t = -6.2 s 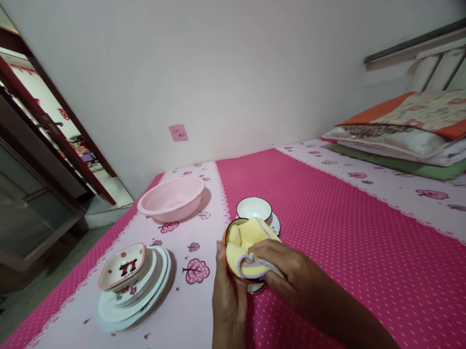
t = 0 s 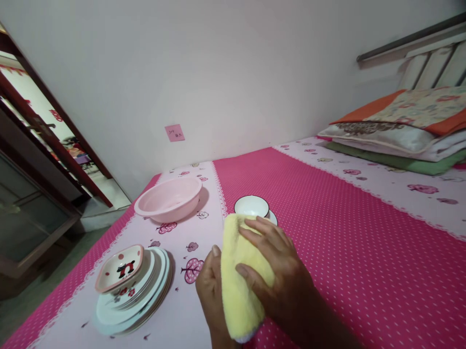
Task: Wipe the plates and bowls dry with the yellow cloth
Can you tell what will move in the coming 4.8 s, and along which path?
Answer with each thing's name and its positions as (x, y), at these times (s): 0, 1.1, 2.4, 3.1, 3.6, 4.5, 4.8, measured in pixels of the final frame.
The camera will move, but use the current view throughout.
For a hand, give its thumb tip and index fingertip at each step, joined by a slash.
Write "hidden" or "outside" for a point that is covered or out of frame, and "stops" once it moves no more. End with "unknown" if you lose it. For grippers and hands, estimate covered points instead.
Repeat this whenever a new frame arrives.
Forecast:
yellow cloth with purple trim: (242, 275) (272, 266) (289, 270) (274, 265) (270, 265) (262, 264) (281, 256)
orange bowl with white interior: hidden (243, 275) (251, 271) (253, 272) (255, 273) (231, 258) (248, 248)
left hand: (216, 248)/(224, 256) (217, 250)/(221, 285) (214, 244)/(227, 258) unknown
right hand: (242, 260)/(240, 233) (263, 241)/(244, 224) (268, 231)/(264, 246) (264, 234)/(249, 235) unknown

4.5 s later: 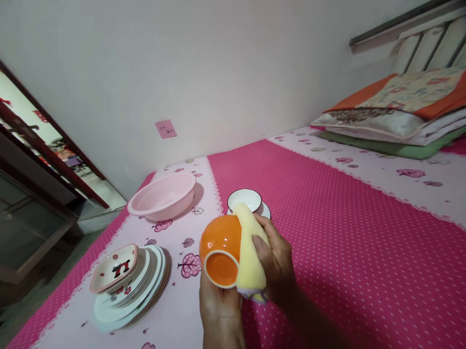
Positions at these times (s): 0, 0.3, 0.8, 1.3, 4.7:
yellow cloth with purple trim: (251, 256) (270, 247) (253, 246) (264, 255) (243, 257)
orange bowl with white interior: (224, 252) (241, 241) (232, 236) (234, 232) (225, 244)
left hand: (211, 244)/(221, 228) (220, 245)/(225, 232) (213, 245)/(219, 227) (214, 241)/(221, 222) (212, 238)/(228, 219)
right hand: (252, 234)/(245, 218) (263, 212)/(252, 213) (258, 219)/(253, 206) (260, 214)/(247, 210) (268, 233)/(258, 240)

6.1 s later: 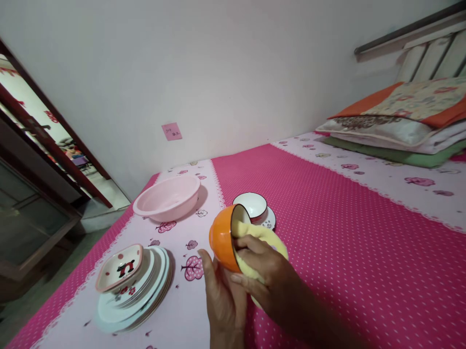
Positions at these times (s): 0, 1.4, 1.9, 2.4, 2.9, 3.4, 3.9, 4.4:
yellow cloth with purple trim: (261, 246) (236, 264) (236, 263) (265, 245) (301, 223) (297, 221) (273, 236) (264, 252)
orange bowl with white interior: (230, 238) (223, 242) (227, 248) (232, 249) (236, 247) (242, 248) (249, 242) (244, 260)
left hand: (203, 248)/(221, 234) (200, 248)/(227, 236) (200, 243)/(214, 228) (202, 251)/(228, 233) (197, 250)/(220, 230) (208, 243)/(221, 227) (245, 242)/(249, 226) (254, 259)/(247, 232)
right hand: (236, 268)/(232, 276) (230, 290)/(219, 275) (245, 275)/(227, 252) unknown

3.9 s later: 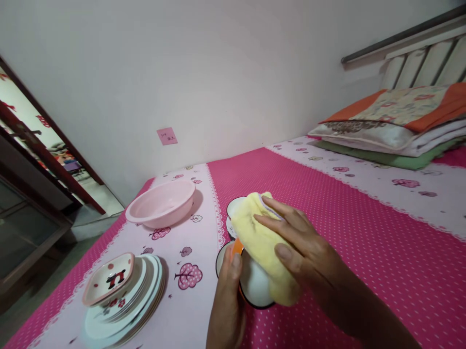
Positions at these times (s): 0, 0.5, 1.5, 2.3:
yellow cloth with purple trim: (264, 242) (255, 258) (267, 249) (276, 231)
orange bowl with white interior: (242, 248) (236, 268) (237, 259) (243, 240)
left hand: (237, 249)/(242, 232) (245, 266)/(239, 239) (238, 287)/(223, 235) (238, 249)/(232, 236)
right hand: (271, 245)/(254, 219) (267, 266)/(245, 231) (252, 244)/(246, 230) (265, 230)/(267, 209)

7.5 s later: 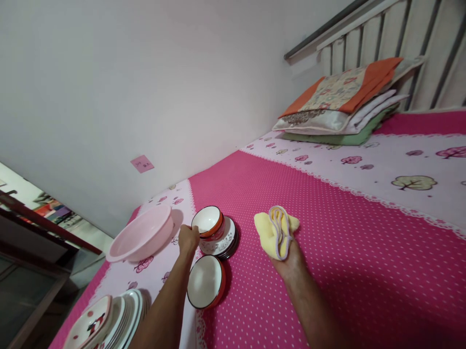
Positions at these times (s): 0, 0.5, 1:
yellow cloth with purple trim: (275, 231) (243, 247) (230, 271)
right hand: (282, 218)/(269, 216) (248, 234)/(241, 235) unknown

